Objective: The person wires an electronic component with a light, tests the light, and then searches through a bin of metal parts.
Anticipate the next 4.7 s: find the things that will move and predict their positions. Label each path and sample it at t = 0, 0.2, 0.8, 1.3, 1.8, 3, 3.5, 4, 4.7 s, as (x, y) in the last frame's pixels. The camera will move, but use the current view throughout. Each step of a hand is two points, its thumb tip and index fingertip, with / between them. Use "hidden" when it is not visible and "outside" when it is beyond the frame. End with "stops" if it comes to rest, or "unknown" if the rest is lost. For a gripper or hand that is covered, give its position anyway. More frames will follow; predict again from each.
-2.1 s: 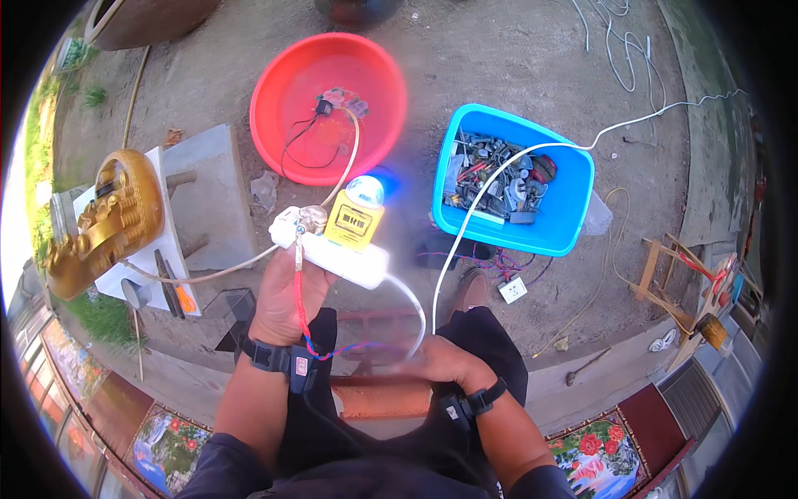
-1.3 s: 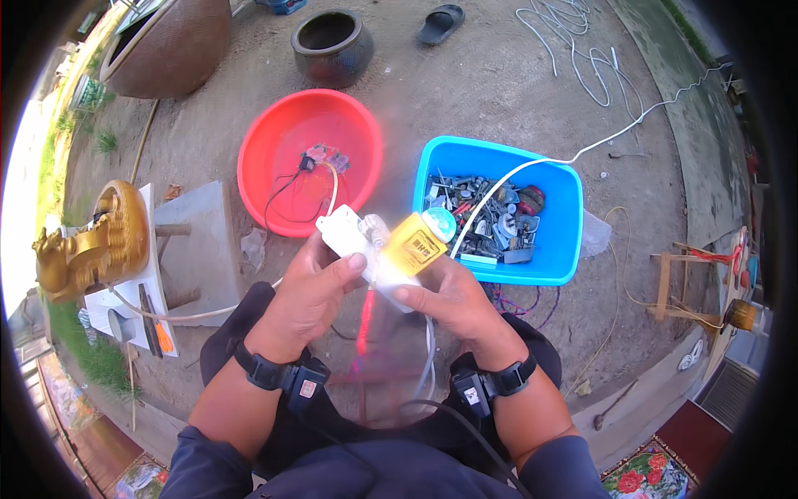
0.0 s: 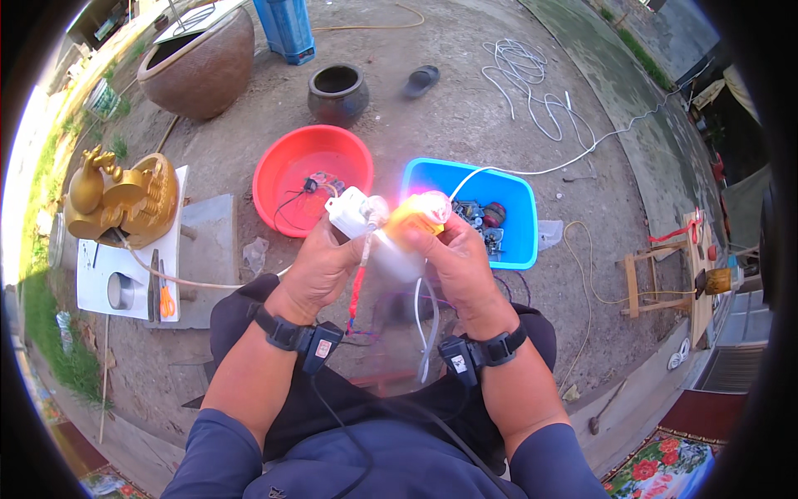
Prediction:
yellow plug-in light with clear dome: (419, 216) (418, 216) (418, 218) (418, 219) (418, 218) (421, 221) (428, 219) (430, 219) (477, 223)
red and blue twisted wire with plug: (353, 306) (353, 307) (352, 311) (353, 310) (351, 310) (353, 313) (359, 312) (362, 314) (330, 313)
left hand: (375, 235)/(374, 203) (374, 234)/(373, 204) (373, 239)/(373, 205) (373, 238)/(371, 206) (372, 239)/(373, 207) (374, 243)/(372, 208) (381, 239)/(381, 205) (383, 242)/(380, 207) (349, 244)/(357, 199)
right hand: (409, 231)/(404, 211) (409, 229)/(403, 213) (410, 232)/(405, 213) (410, 234)/(407, 213) (408, 236)/(408, 213) (413, 236)/(411, 211) (420, 231)/(418, 208) (422, 231)/(420, 205) (477, 222)/(468, 204)

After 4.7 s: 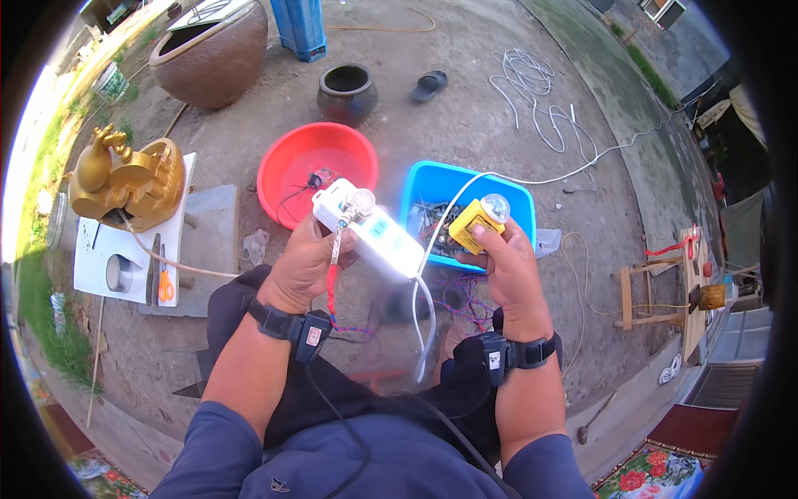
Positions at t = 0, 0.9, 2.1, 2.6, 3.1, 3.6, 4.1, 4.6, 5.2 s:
white power strip: (369, 230) (376, 232) (376, 232) (389, 237) (401, 244) (431, 229) (422, 233) (444, 197) (410, 210)
yellow plug-in light with clear dome: (479, 222) (432, 237) (431, 229) (412, 252) (391, 277) (406, 247) (361, 227) (84, 289) (110, 275)
red and blue twisted wire with plug: (332, 302) (335, 304) (333, 305) (348, 305) (354, 306) (377, 292) (370, 307) (401, 249) (363, 252)
left hand: (356, 234)/(363, 193) (362, 237)/(369, 194) (361, 239)/(369, 196) (375, 247)/(380, 197) (390, 257)/(394, 203) (372, 231)/(379, 182) (351, 222)/(357, 200) (77, 292)/(82, 286) (101, 276)/(108, 275)
right hand: (480, 221)/(471, 204) (443, 244)/(440, 217) (443, 236)/(445, 232) (423, 248)/(409, 245) (425, 266)/(406, 249) (448, 257)/(432, 230) (443, 263)/(421, 230) (460, 219)/(448, 199) (422, 231)/(422, 220)

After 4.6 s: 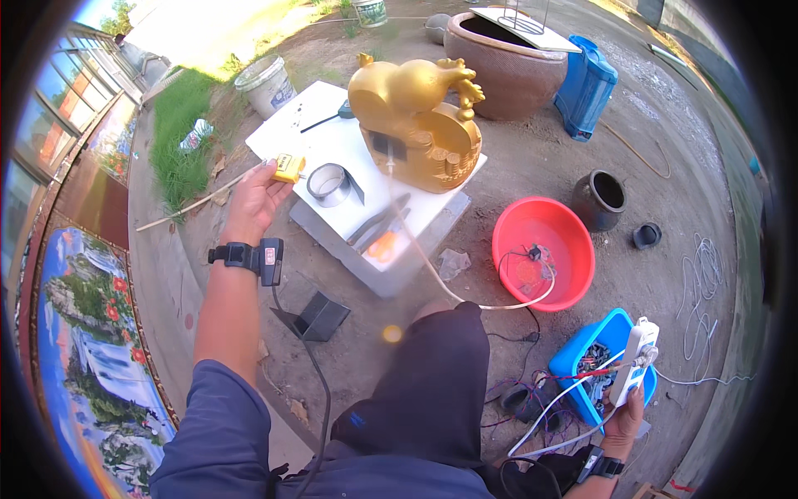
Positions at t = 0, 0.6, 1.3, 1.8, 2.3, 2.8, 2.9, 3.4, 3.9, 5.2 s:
white power strip: (636, 362) (612, 352) (658, 390) hidden hidden hidden hidden hidden outside outside
yellow plug-in light with clear dome: (288, 167) (308, 162) stops
red and blue twisted wire with plug: (583, 374) (558, 369) (584, 361) (723, 369) hidden outside outside outside outside hidden
left hand: (273, 160)/(280, 159) (287, 160)/(292, 164) (266, 166)/(266, 166) (386, 182)/(383, 165) (516, 253)/(513, 231) (512, 269)/(507, 246) (515, 270)/(511, 246) (513, 268)/(511, 247) (485, 254)/(484, 234) (497, 416)/(492, 416)
right hand: (637, 386)/(633, 363) (616, 378)/(610, 365) (654, 417)/(654, 394) unknown

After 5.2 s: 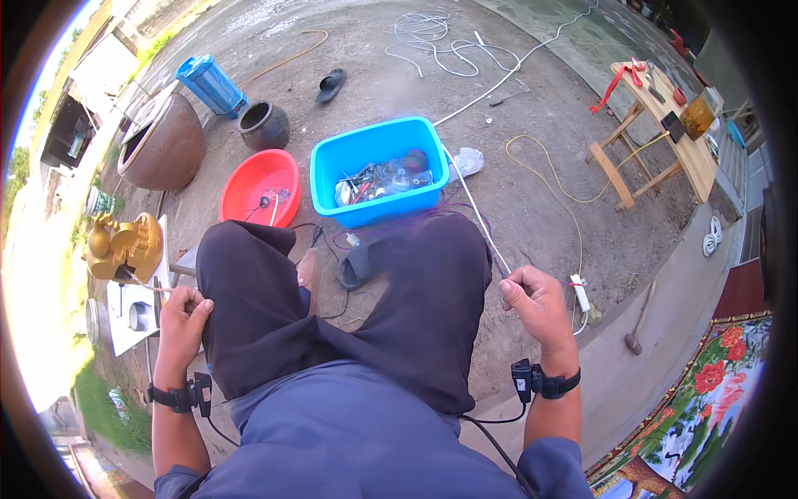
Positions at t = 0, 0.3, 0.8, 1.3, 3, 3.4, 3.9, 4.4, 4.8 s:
left hand: (208, 304)/(200, 308) (231, 300)/(219, 303) (229, 305)/(221, 309) (211, 281)/(204, 281) (225, 218)/(224, 219) (271, 157)/(272, 152) (364, 207)/(368, 204) (389, 217)/(397, 220) (384, 220)/(388, 224)
right hand: (501, 283)/(504, 292) (463, 301)/(488, 306) (474, 329)/(493, 350) (452, 244)/(469, 252) (400, 172)/(398, 171) (417, 123)/(423, 122) (426, 136)/(433, 123) stops

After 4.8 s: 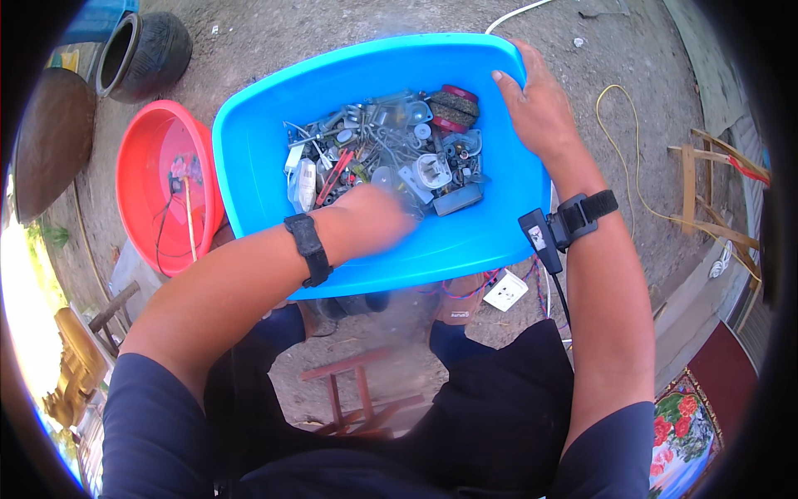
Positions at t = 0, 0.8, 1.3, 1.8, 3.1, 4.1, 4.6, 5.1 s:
left hand: (388, 230)/(394, 229) (314, 213)/(318, 212) (352, 222)/(367, 215) (334, 219)/(349, 215) (345, 230)/(357, 228) (304, 207)/(306, 205) (319, 251)/(315, 238) (383, 195)/(395, 177)

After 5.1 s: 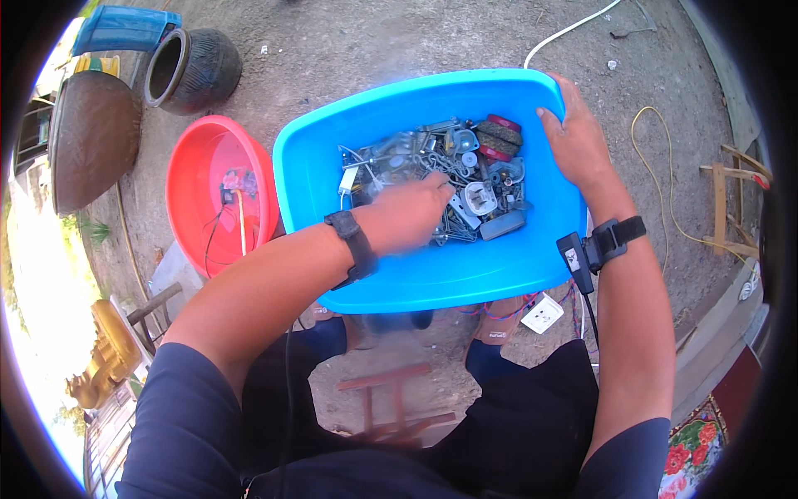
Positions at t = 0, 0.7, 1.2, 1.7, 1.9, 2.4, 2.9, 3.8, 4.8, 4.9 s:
small brass metal part: hidden hidden hidden hidden hidden hidden hidden (399, 183) (345, 277) (346, 277)
left hand: (430, 219)/(441, 202) (376, 172)/(384, 164) (377, 196)/(388, 193) (368, 172)/(381, 165) (369, 169)/(383, 161) (377, 162)/(383, 159) (381, 166)/(385, 164) (398, 186)/(394, 188) (337, 295)/(335, 264) (338, 296)/(335, 265)

